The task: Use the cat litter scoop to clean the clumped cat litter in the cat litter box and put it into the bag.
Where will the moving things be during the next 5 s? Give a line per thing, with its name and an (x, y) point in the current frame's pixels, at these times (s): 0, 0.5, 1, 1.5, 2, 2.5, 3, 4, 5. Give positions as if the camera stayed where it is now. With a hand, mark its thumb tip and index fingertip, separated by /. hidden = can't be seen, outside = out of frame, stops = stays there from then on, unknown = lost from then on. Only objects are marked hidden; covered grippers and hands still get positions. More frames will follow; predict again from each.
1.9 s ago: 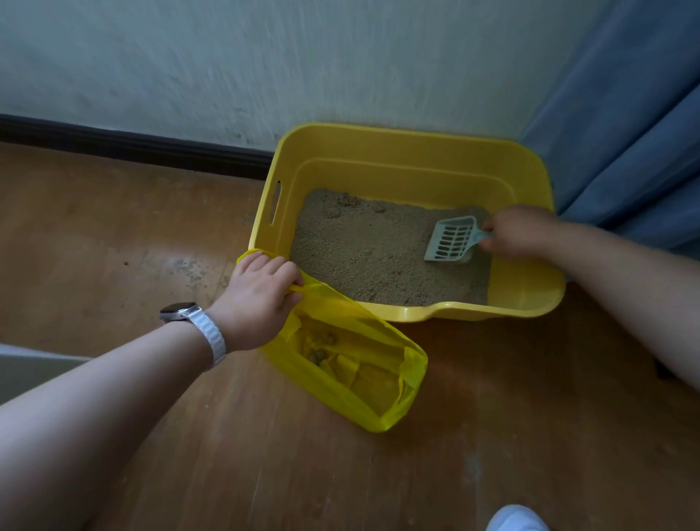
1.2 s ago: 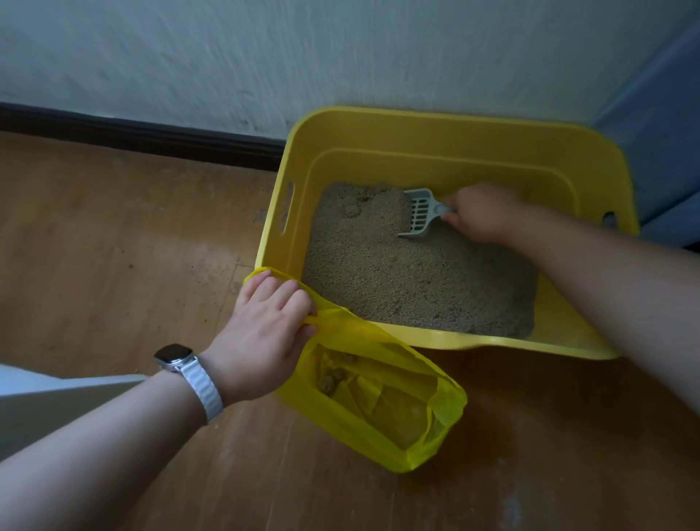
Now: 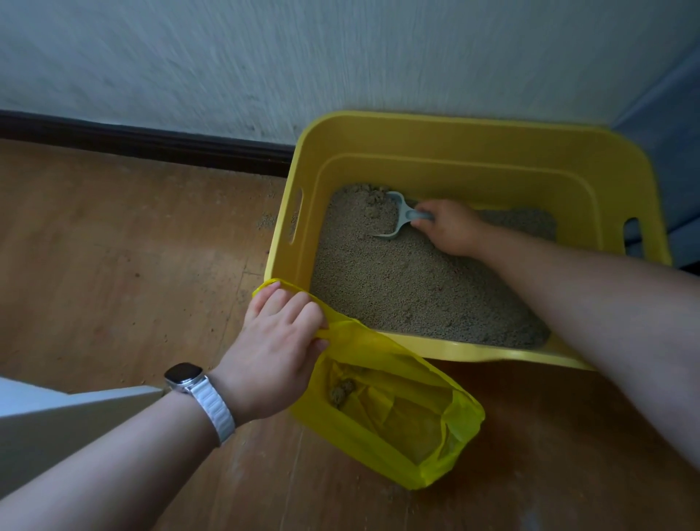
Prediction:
light blue slotted litter scoop: (398, 214) (372, 205) (399, 207) (451, 227) (438, 252) (404, 334) (382, 366) (489, 263) (511, 293)
yellow plastic bag: (383, 400) (384, 401) (381, 403) (382, 405) (381, 401) (384, 417) (386, 418) (383, 405) (384, 402)
left hand: (321, 337)/(315, 331) (323, 338)/(315, 331) (323, 337)/(316, 327) (324, 338)/(316, 328) (320, 334)/(317, 324) (321, 333)/(316, 322) (324, 329)/(319, 315) (322, 335)/(318, 320) (330, 337)/(318, 321)
right hand: (412, 218)/(413, 217) (400, 214)/(401, 217) (439, 220)/(437, 222) (499, 246)/(489, 237) (493, 271)/(482, 257) (474, 349)/(469, 326) (457, 361)/(464, 346) (541, 266)/(536, 258) (541, 286)/(538, 284)

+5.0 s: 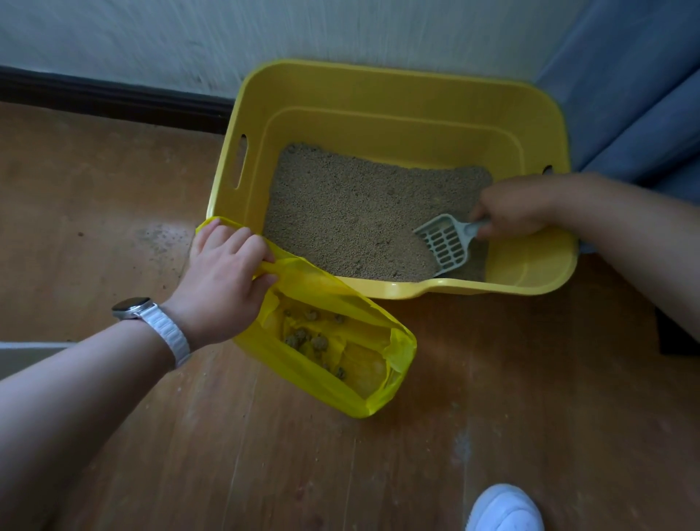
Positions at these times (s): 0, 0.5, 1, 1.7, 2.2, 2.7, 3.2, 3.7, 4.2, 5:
light blue slotted litter scoop: (448, 241) (388, 248) (335, 245) (330, 199) (390, 174) (371, 200) (367, 200) (323, 277) (326, 289) (377, 220)
yellow plastic bag: (326, 334) (327, 333) (325, 332) (326, 337) (327, 338) (327, 339) (327, 339) (333, 353) (331, 351) (326, 339)
left hand: (273, 274)/(263, 262) (273, 275)/(263, 264) (272, 277)/(263, 266) (269, 281)/(261, 268) (272, 278)/(261, 267) (271, 281)/(261, 269) (267, 280)/(261, 266) (257, 280)/(257, 268) (271, 278)/(264, 265) (269, 278)/(262, 266)
right hand: (472, 232)/(472, 232) (406, 250)/(414, 256) (347, 252)/(360, 257) (363, 216)/(359, 222) (420, 195)/(412, 199) (411, 220)/(407, 226) (406, 227)/(403, 232) (388, 285)/(387, 271) (390, 286)/(394, 271) (429, 228)/(420, 224)

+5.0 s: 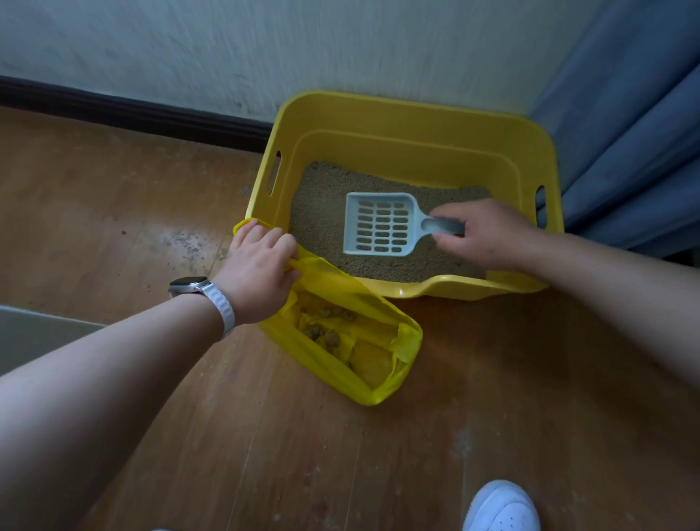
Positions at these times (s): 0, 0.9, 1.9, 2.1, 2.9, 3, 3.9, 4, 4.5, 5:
light blue slotted litter scoop: (390, 224) (404, 224) (346, 214) (335, 202) (420, 177) (407, 184) (362, 240) (351, 258) (339, 296) (369, 215)
yellow plastic bag: (341, 328) (344, 324) (343, 325) (344, 326) (344, 330) (343, 330) (345, 335) (348, 342) (346, 340) (343, 333)
right hand: (435, 233)/(427, 230) (420, 225)/(433, 235) (353, 217)/(362, 226) (360, 210)/(364, 220) (446, 197)/(446, 213) (441, 202)/(439, 215) (408, 256)/(415, 248) (401, 268)/(410, 260) (388, 288)/(404, 283) (389, 237)/(413, 258)

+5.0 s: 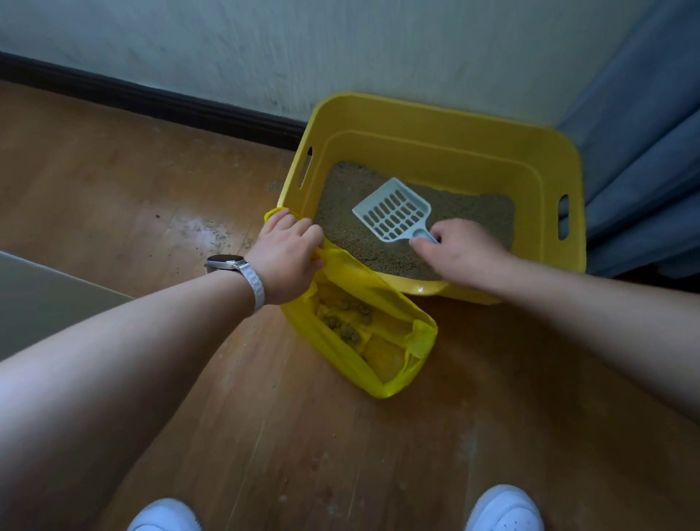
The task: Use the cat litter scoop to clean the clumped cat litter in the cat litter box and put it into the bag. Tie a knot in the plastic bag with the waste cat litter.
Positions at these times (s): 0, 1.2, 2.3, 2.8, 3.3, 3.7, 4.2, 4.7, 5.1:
light blue slotted litter scoop: (395, 212) (389, 243) stops
yellow plastic bag: (361, 324) (348, 312) (354, 309) (357, 234) (315, 248) (297, 262) (292, 254) (305, 235) (322, 248)
left hand: (319, 260)/(313, 247) (309, 245)/(301, 214) (287, 229)/(278, 246) (320, 131)/(326, 152) (320, 184)/(338, 185) (322, 182)/(332, 170) (306, 170)/(309, 173) (304, 164)/(302, 180) (333, 187)/(286, 179)
right hand: (413, 234)/(435, 256) (417, 356)/(411, 341) (444, 332)/(442, 324) (423, 205)/(413, 194) (357, 129)/(341, 111) (328, 173)/(314, 163) (300, 194)/(315, 194) (323, 138)/(322, 135) (319, 175)/(315, 167)

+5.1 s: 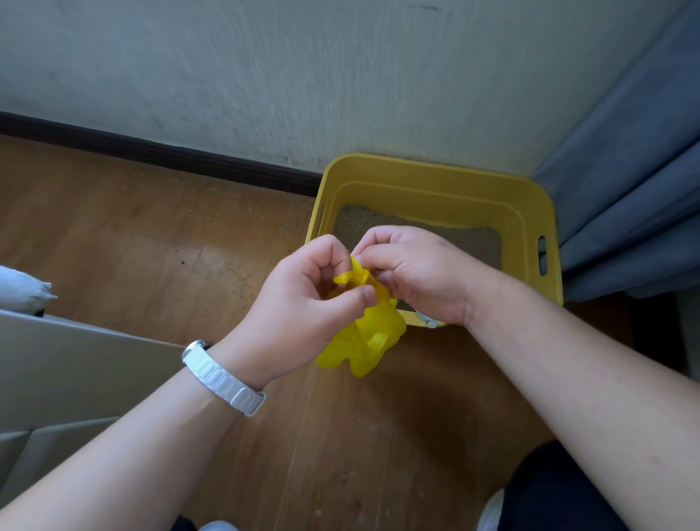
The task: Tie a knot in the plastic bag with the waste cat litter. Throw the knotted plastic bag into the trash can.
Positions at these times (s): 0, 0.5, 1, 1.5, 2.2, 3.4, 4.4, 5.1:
yellow plastic bag: (364, 330) (373, 336) (324, 316) (334, 306) (327, 297) (332, 282) hidden hidden
left hand: (373, 290)/(338, 286) (355, 273)/(318, 288) (347, 259)/(309, 270) (307, 226)/(274, 252) (255, 236)/(228, 258) (340, 196)/(342, 207) unknown
right hand: (353, 265)/(353, 265) (363, 277)/(360, 300) (341, 287)/(338, 278) (360, 230)/(365, 232) (446, 216)/(460, 224) (374, 209)/(370, 212) unknown

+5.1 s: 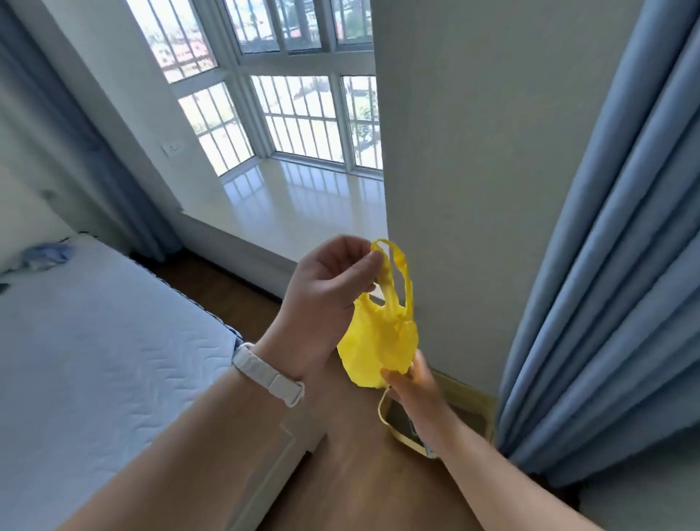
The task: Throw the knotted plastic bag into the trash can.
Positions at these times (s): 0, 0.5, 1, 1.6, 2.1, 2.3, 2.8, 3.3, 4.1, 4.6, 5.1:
yellow plastic bag: (378, 339) (169, 491) outside hidden hidden hidden hidden hidden hidden hidden hidden
left hand: (381, 259)/(383, 261) (38, 450)/(45, 443) unknown
right hand: (380, 368)/(389, 343) (219, 498)/(240, 439) outside unknown

